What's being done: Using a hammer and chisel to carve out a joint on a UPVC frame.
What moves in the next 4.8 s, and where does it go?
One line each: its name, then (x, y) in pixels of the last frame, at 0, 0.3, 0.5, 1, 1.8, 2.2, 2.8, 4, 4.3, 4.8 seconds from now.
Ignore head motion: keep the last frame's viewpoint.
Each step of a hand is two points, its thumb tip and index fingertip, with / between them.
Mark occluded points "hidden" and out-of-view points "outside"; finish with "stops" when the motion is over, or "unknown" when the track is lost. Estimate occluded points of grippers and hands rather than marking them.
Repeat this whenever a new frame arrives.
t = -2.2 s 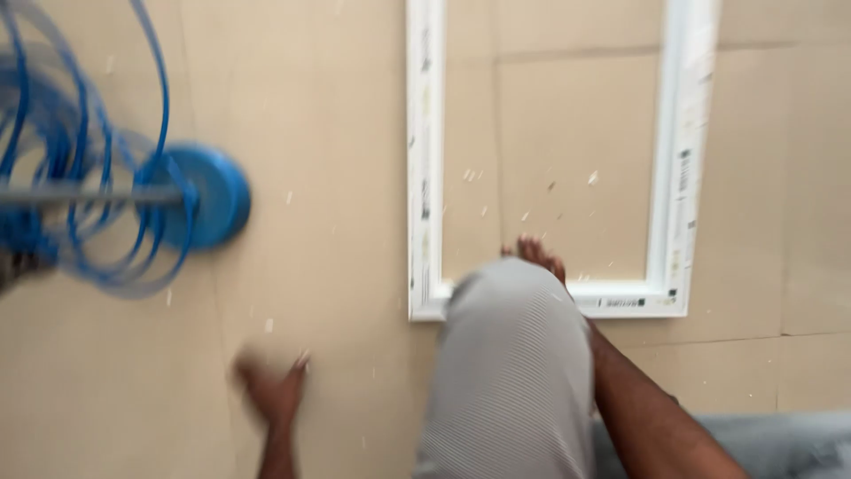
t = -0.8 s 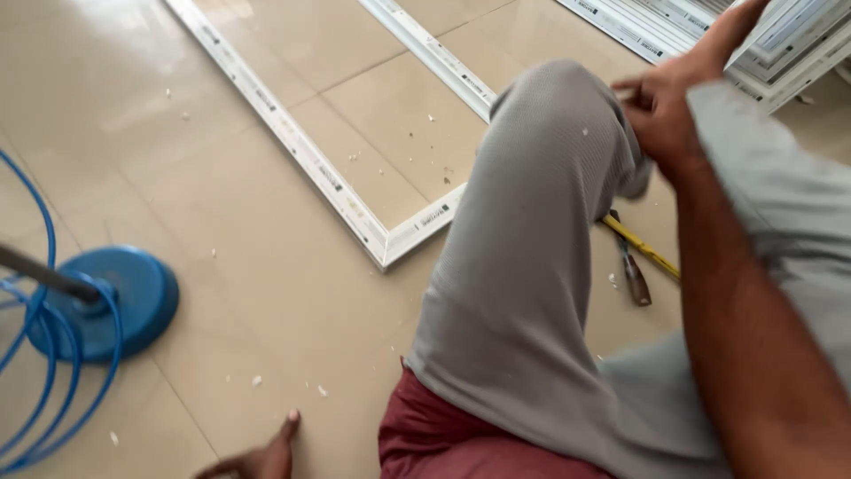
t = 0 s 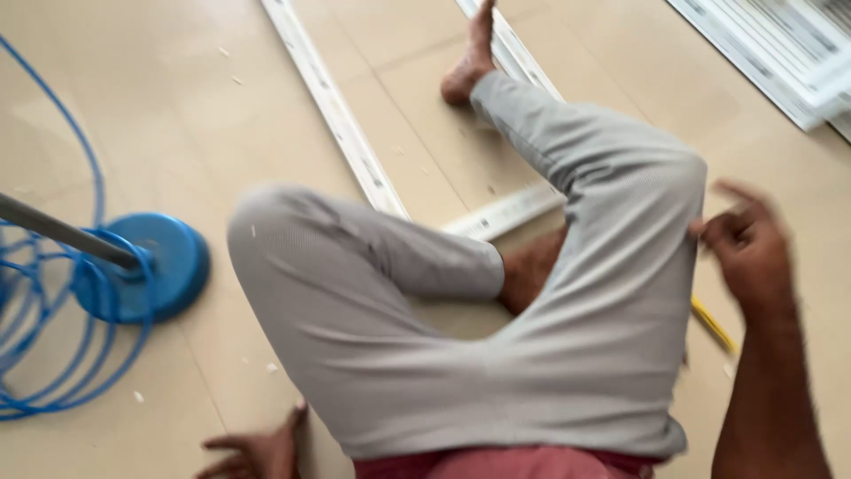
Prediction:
yellow-handled ball-peen hammer: (705, 317) (705, 317) (705, 317) (705, 317) (705, 317) (705, 317) (705, 317) (613, 281) (482, 229) (443, 188)
wooden-handled chisel: (694, 360) (694, 360) (694, 360) (694, 360) (694, 360) (694, 360) (694, 360) (562, 322) (532, 313) (489, 311)
left hand: (297, 403)/(200, 455) (301, 435)/(204, 478) (302, 449)/outside outside unknown
right hand: (700, 226)/(718, 191) (638, 252)/(641, 231) (544, 253)/(534, 238) (466, 279)/(450, 269) (441, 274)/(409, 255) (425, 281)/(418, 278) (616, 237)/(633, 209) (622, 307)/(610, 300) (526, 291)/(513, 283) (476, 244)/(464, 238)

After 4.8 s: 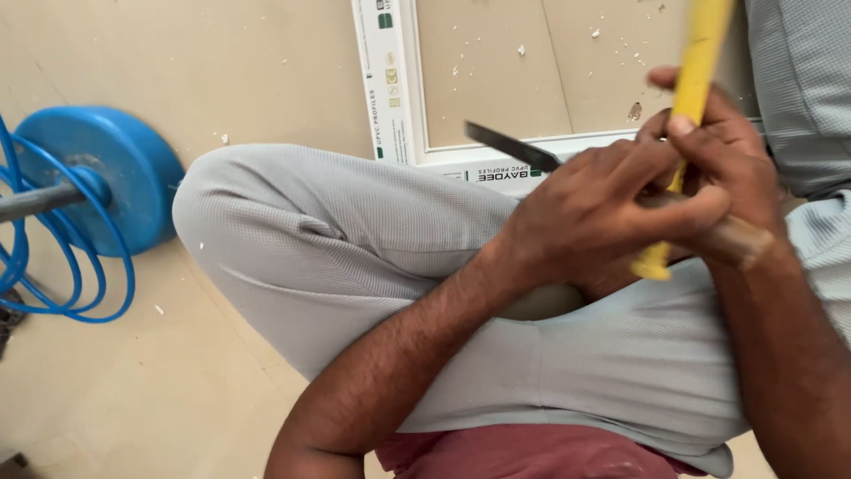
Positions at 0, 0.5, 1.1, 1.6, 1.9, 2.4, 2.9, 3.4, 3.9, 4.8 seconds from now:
yellow-handled ball-peen hammer: (693, 93) (697, 95) (714, 100) (811, 294) (795, 274) (728, 229) (773, 245) (701, 225) (705, 216) (754, 278)
wooden-handled chisel: (618, 193) (566, 128) (563, 120) (567, 122) (567, 127) (558, 136) (554, 132) (532, 137) (551, 140) (562, 135)
left hand: (689, 234)/(713, 205) (647, 124)/(653, 84) (647, 107)/(659, 79) (644, 103)/(642, 92) (642, 113)/(645, 94) (636, 115)/(640, 98) (625, 114)/(629, 103) (619, 124)/(614, 110) (623, 146)/(633, 105) (630, 130)/(626, 115)
right hand: (664, 125)/(644, 89) (686, 114)/(668, 90) (707, 111)/(691, 85) (823, 250)/(792, 261) (803, 267)/(770, 280) (786, 259)/(747, 283) (758, 242)/(807, 208) (695, 242)/(738, 190) (693, 221)/(729, 175) (725, 289)/(713, 304)

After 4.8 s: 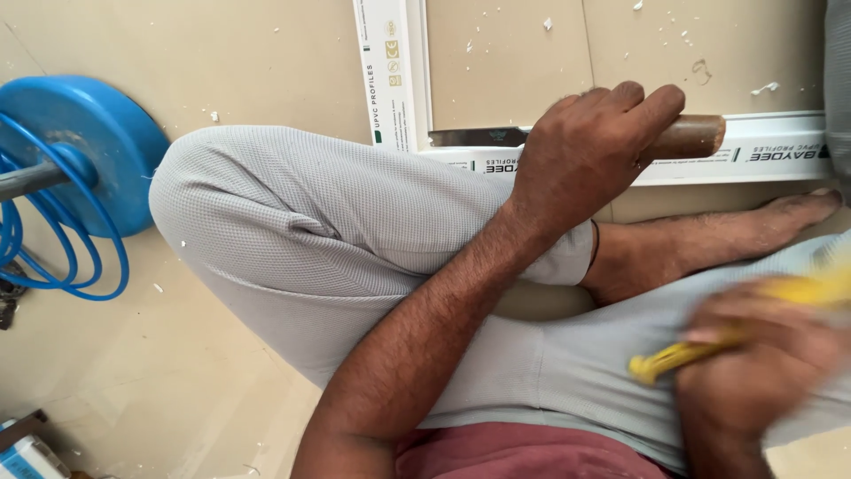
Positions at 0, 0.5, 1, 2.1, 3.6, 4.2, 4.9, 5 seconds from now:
yellow-handled ball-peen hammer: (791, 295) (801, 257) (723, 242) (690, 253) (735, 233) (714, 234) (817, 350) (818, 359)
wooden-handled chisel: (577, 137) (566, 130) (547, 137) (553, 137) (539, 136) (545, 145) (559, 150) (568, 148)
left hand: (663, 125)/(660, 109) (660, 109)/(654, 101) (659, 125)/(643, 108) (625, 135)/(633, 112) (663, 119)/(628, 110) (669, 174)/(643, 157) (660, 115)/(654, 115) (667, 125)/(656, 123)
right hand: (755, 314)/(738, 327) (820, 275)/(780, 286) (723, 258)/(779, 192) (691, 241)/(697, 175) (738, 263)/(793, 195) (705, 250)/(746, 181) (843, 317)/(822, 315) (835, 326)/(811, 352)

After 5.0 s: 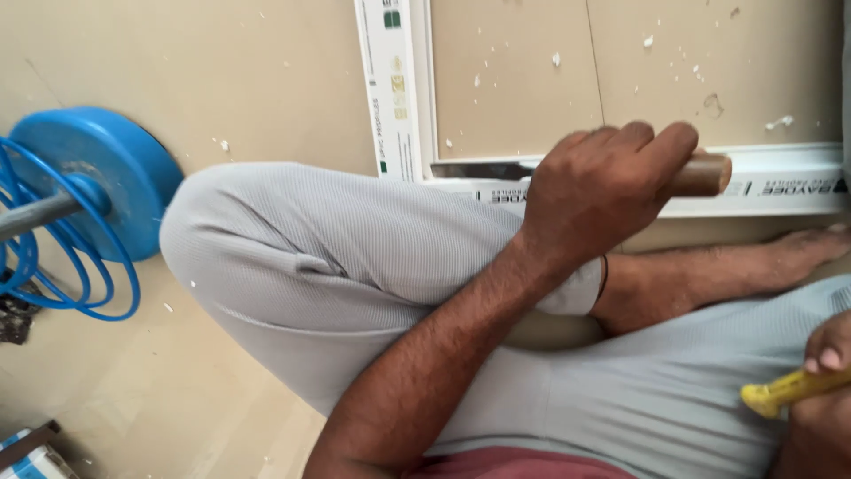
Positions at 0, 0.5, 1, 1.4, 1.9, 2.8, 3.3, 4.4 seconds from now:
yellow-handled ball-peen hammer: (831, 378) (829, 387) (791, 298) (796, 296) (787, 287) (771, 272) (746, 258) (723, 267)
wooden-handled chisel: (580, 172) (567, 164) (571, 166) (556, 167) (566, 159) (584, 181) (565, 146) (344, 169)
left hand: (679, 152)/(668, 150) (665, 136)/(647, 141) (656, 142)/(652, 144) (659, 143)/(649, 142) (675, 138)/(653, 134) (670, 239)/(676, 218) (685, 166)/(669, 118) (400, 115)/(370, 111)
right hand: (848, 345)/(824, 370) outside/(836, 375) (771, 313)/outside (795, 316)/(760, 329) unknown

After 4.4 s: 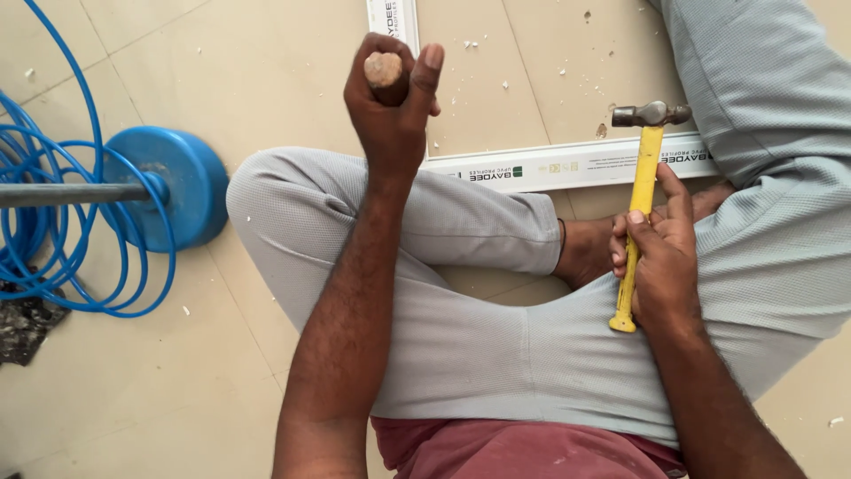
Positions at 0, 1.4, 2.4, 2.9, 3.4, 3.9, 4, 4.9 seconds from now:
yellow-handled ball-peen hammer: (640, 209) (644, 197) (670, 169) (599, 197) (601, 179) (618, 160) (619, 156) hidden
wooden-handled chisel: (398, 93) (505, 83) (490, 89) (536, 113) (518, 101) (467, 81) (467, 82) (520, 118)
left hand: (430, 52)/(413, 63) (545, 52)/(526, 74) (525, 66)/(504, 77) (592, 99)/(565, 112) (575, 86)/(549, 101) (506, 54)/(487, 75) (507, 57)/(488, 77) (580, 111)/(557, 112)
right hand: (631, 213)/(657, 164) (636, 201)/(657, 156) (671, 204)/(679, 144) (607, 207)/(595, 165) (604, 188)/(589, 155) (621, 170)/(615, 129) (619, 172)/(618, 128) unknown

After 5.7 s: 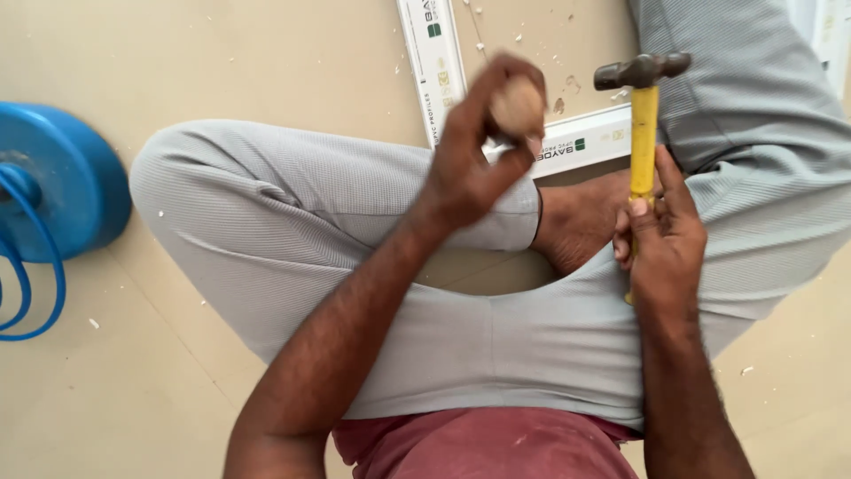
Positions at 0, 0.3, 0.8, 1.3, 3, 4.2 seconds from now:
yellow-handled ball-peen hammer: (642, 173) (627, 162) (619, 157) (620, 155) hidden (697, 245)
wooden-handled chisel: (503, 120) (526, 206) (534, 207) (531, 209) (527, 188) (497, 130)
left hand: (552, 133)/(542, 102) (602, 245)/(592, 215) (622, 256)/(592, 234) (618, 253)/(590, 237) (604, 199)/(585, 190) (582, 124)/(542, 121)
right hand: (641, 195)/(673, 142) (624, 189)/(642, 140) (618, 187)/(631, 143) (619, 188)/(632, 144) unknown

